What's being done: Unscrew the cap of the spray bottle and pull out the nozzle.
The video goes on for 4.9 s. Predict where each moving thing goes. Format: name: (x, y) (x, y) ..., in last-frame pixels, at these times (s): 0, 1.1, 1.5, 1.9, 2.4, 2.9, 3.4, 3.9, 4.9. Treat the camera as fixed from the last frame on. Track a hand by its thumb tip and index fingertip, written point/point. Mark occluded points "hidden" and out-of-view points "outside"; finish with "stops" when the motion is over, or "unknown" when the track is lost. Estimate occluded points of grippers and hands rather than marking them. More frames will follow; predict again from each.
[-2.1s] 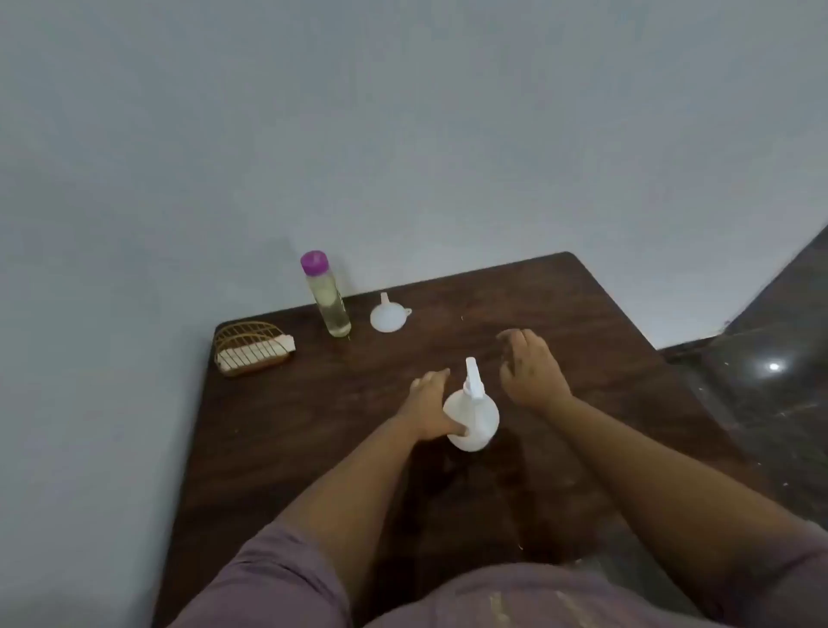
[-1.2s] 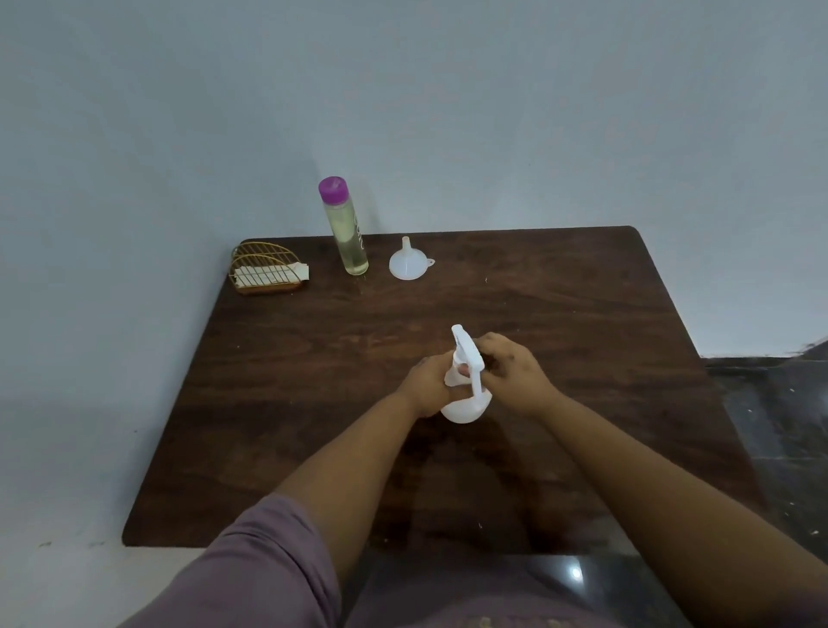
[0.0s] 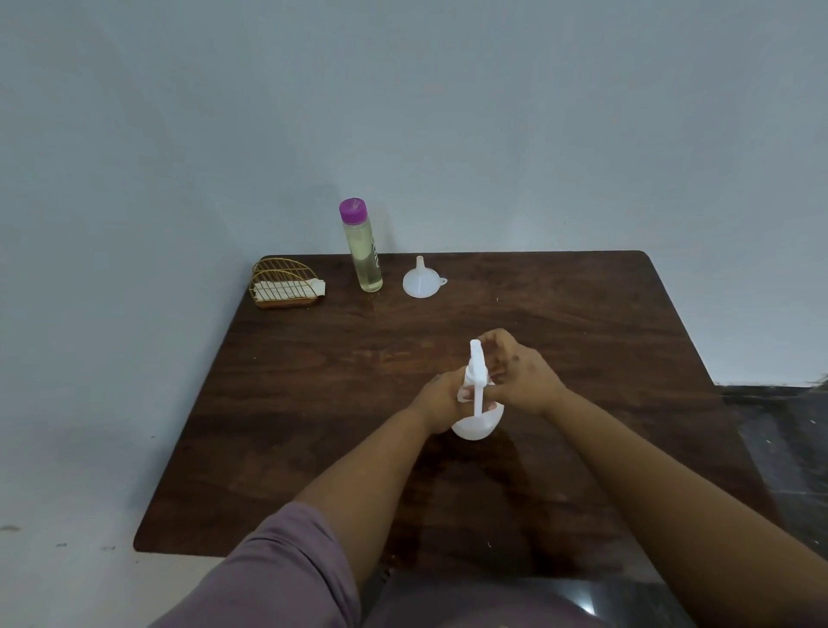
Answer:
white spray nozzle with tube: (477, 369) (483, 369) (480, 367) (478, 371) (482, 358) (531, 296) (583, 270) (596, 272) (623, 271)
left hand: (482, 399)/(479, 389) (480, 407)/(475, 383) (487, 396)/(480, 384) (476, 398)/(474, 386) (499, 405)/(481, 378) (498, 408)/(481, 381) (499, 413)/(478, 385) (496, 410)/(475, 374) (497, 399)/(480, 362)
right hand: (465, 394)/(474, 349) (458, 391)/(477, 365) (459, 382)/(480, 350) (454, 401)/(466, 364) (477, 372)/(467, 352) (513, 307)/(514, 287) (547, 280)/(561, 256) (563, 275)/(579, 259) (593, 268)/(596, 260)

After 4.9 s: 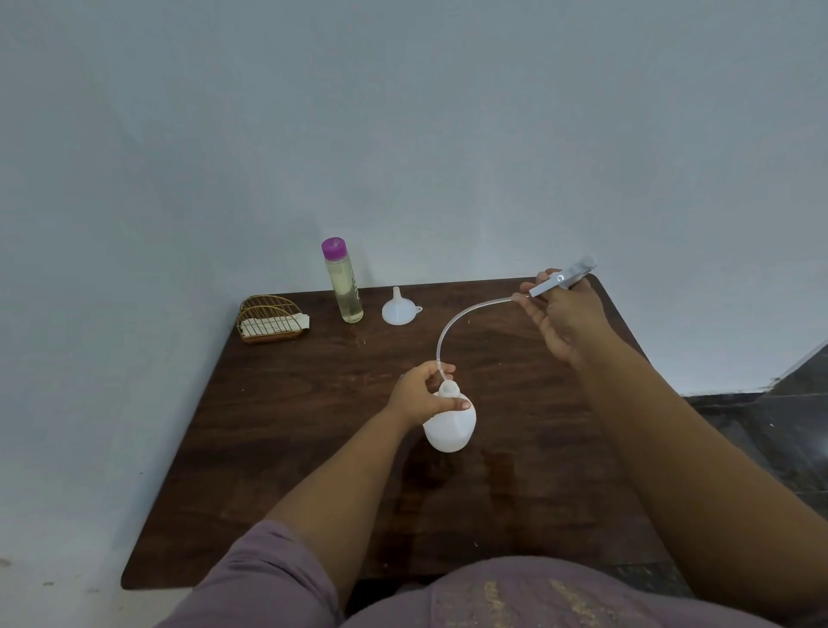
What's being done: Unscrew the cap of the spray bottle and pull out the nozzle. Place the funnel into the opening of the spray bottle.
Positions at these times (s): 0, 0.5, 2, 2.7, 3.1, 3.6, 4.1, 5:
white spray nozzle with tube: (560, 278) (599, 266) (571, 398) (577, 421) (550, 358) stops
white plastic funnel: (399, 308) (399, 308) (399, 308) (399, 308) (399, 308) (399, 308) (399, 308) (414, 292)
left hand: (470, 400)/(454, 371) (459, 343)/(442, 331) (546, 418)/(534, 393) (527, 420)/(515, 383) (525, 376)/(519, 340) (383, 313)/(371, 302) (379, 309)/(377, 311) (401, 270)/(400, 281)
right hand: (536, 278)/(538, 271) (568, 263)/(567, 258) (562, 424)/(559, 419) (551, 448)/(547, 427) (524, 391)/(527, 372) (435, 306)/(443, 299) (423, 297)/(424, 298) (434, 296)/(425, 298)

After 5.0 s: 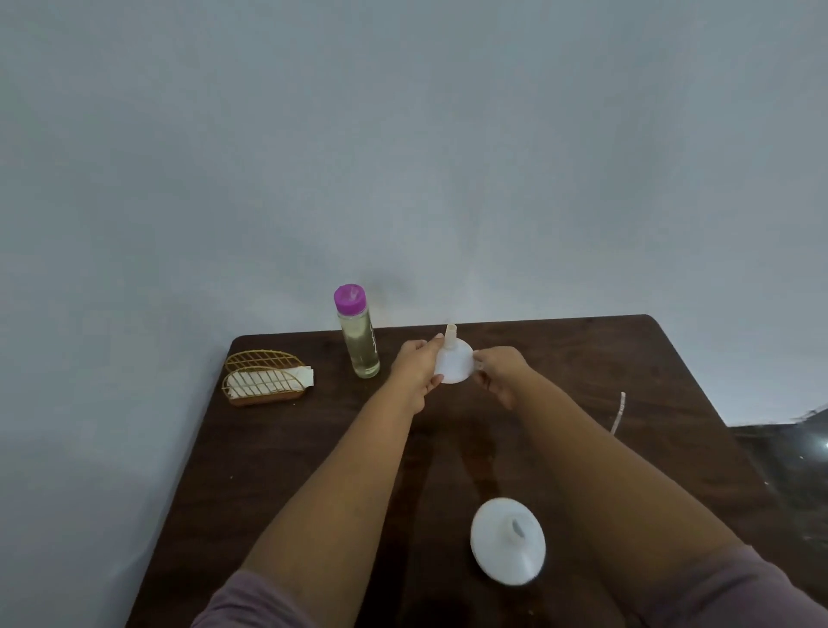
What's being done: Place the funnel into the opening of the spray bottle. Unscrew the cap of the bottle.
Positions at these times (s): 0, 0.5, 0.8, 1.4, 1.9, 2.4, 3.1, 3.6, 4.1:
white plastic funnel: (453, 359) (517, 444) (540, 476) (539, 491) (544, 517) (535, 520) (530, 519) (533, 525) (533, 528)
left hand: (438, 331)/(433, 341) (500, 430)/(478, 425) (501, 461)/(500, 450) (506, 501)/(490, 455) (505, 513)/(504, 492) (496, 515)/(504, 493) (497, 518)/(490, 488) (497, 515)/(490, 489) (461, 479)/(432, 446)
right hand: (480, 366)/(469, 369) (558, 426)/(542, 435) (585, 434)/(559, 452) (574, 460)/(576, 446) (573, 487)/(553, 482) (562, 490)/(546, 484) (558, 490)/(545, 486) (561, 491)/(549, 489) (558, 460)/(569, 437)

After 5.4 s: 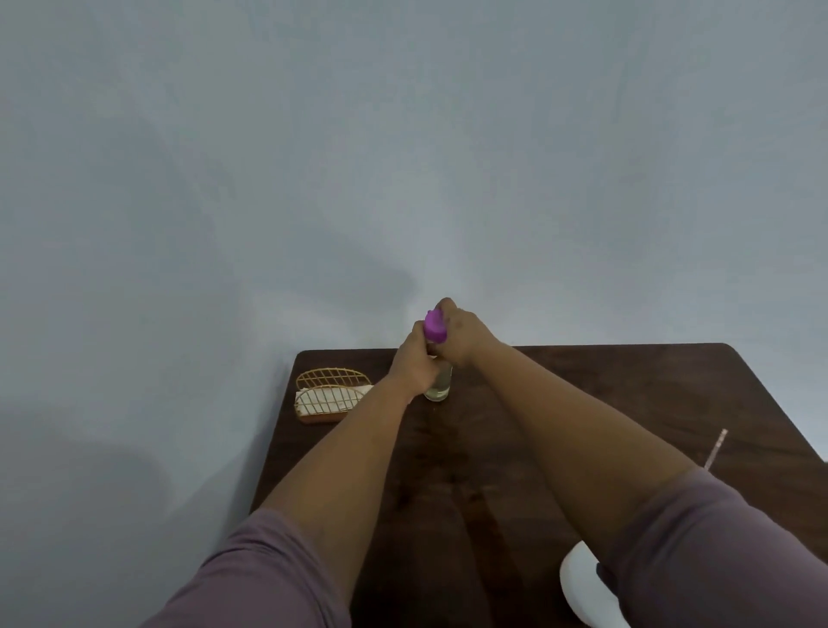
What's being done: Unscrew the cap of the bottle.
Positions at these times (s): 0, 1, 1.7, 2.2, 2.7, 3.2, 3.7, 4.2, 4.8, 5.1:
clear bottle of yellowish liquid: (439, 370) outside outside outside outside outside stops
purple bottle cap: (435, 325) outside hidden hidden outside outside outside outside outside outside
left hand: (448, 360)/(437, 330) outside/(458, 555) (478, 604)/(464, 557) outside/(480, 593) (475, 623)/(464, 570) outside/(484, 584) outside/(483, 583) outside/(487, 588) outside/(485, 575) (481, 624)/(480, 594)
right hand: (431, 346)/(436, 315) outside/(452, 556) (437, 553)/(458, 541) (432, 598)/(452, 573) outside/(434, 600) outside/(443, 580) outside/(447, 565) outside/(443, 577) outside/(427, 570) (452, 598)/(459, 555)

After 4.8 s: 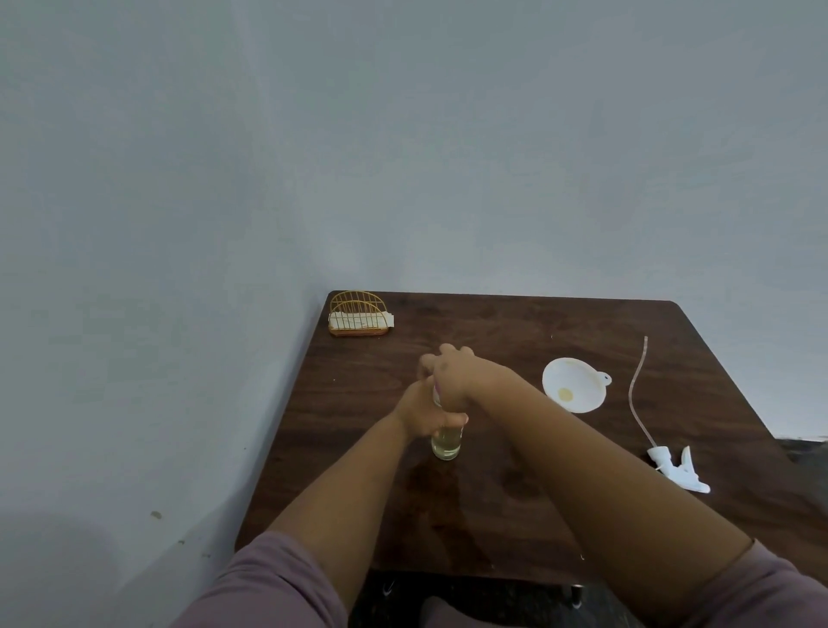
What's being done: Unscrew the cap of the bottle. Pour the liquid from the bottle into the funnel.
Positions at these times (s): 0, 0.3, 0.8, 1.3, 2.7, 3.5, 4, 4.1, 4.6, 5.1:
clear bottle of yellowish liquid: (446, 430) (447, 430) (447, 430) (447, 430) (448, 416) stops
purple bottle cap: (441, 380) (441, 378) (441, 374) (440, 375) (475, 383) (642, 501) (640, 502) (641, 502) stops
left hand: (463, 422)/(461, 396) (456, 420)/(456, 403) (461, 422)/(462, 400) (459, 423)/(459, 405) (481, 432)/(455, 387) (533, 492)/(463, 458) (539, 516)/(474, 474) (531, 507)/(467, 468) (452, 436)/(398, 403) (461, 413)/(442, 388)
right hand: (445, 400)/(422, 369) (437, 373)/(443, 361) (425, 382)/(443, 358) (431, 376)/(448, 362) (455, 404)/(468, 367) (641, 516)/(657, 487) (634, 523)/(655, 490) (638, 509)/(639, 488) (469, 437)/(480, 396) (431, 415)/(440, 387)

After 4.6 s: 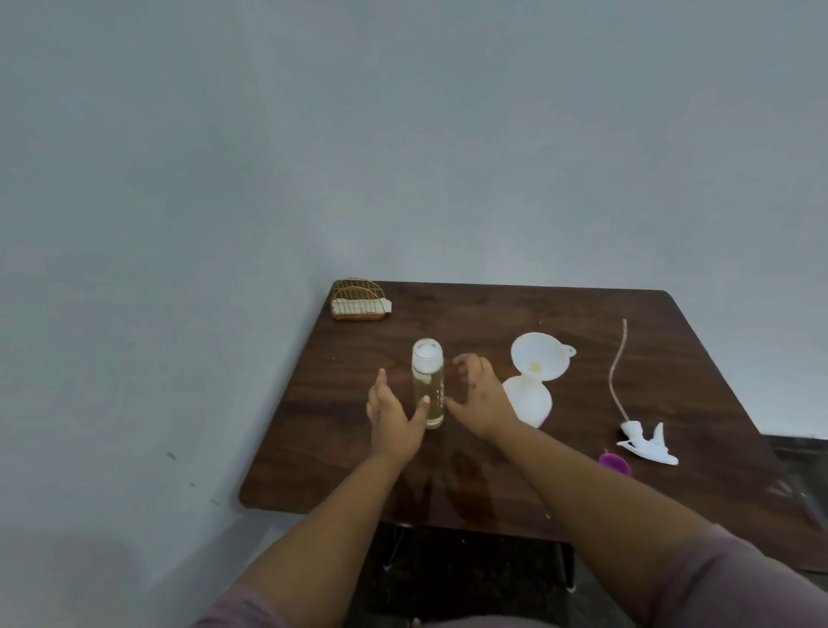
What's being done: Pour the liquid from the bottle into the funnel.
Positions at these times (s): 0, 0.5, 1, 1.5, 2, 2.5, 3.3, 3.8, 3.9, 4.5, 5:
clear bottle of yellowish liquid: (428, 385) (428, 383) (443, 404) (573, 463) (618, 393) (587, 338) (592, 332) (595, 328) (594, 327) stops
left hand: (426, 399)/(380, 370) (436, 380)/(422, 360) (455, 398)/(442, 375) (586, 466)/(560, 420) (546, 399)/(509, 339) (556, 378)/(532, 326) (561, 377)/(539, 333) stops
right hand: (442, 400)/(453, 365) (411, 383)/(422, 360) (426, 400)/(438, 375) (548, 450)/(568, 413) (597, 396)/(602, 361) (561, 354)/(569, 324) (559, 352)/(557, 320) (560, 350)/(560, 319) (559, 350)/(558, 319) (565, 347)/(554, 317) (564, 349)/(551, 315)

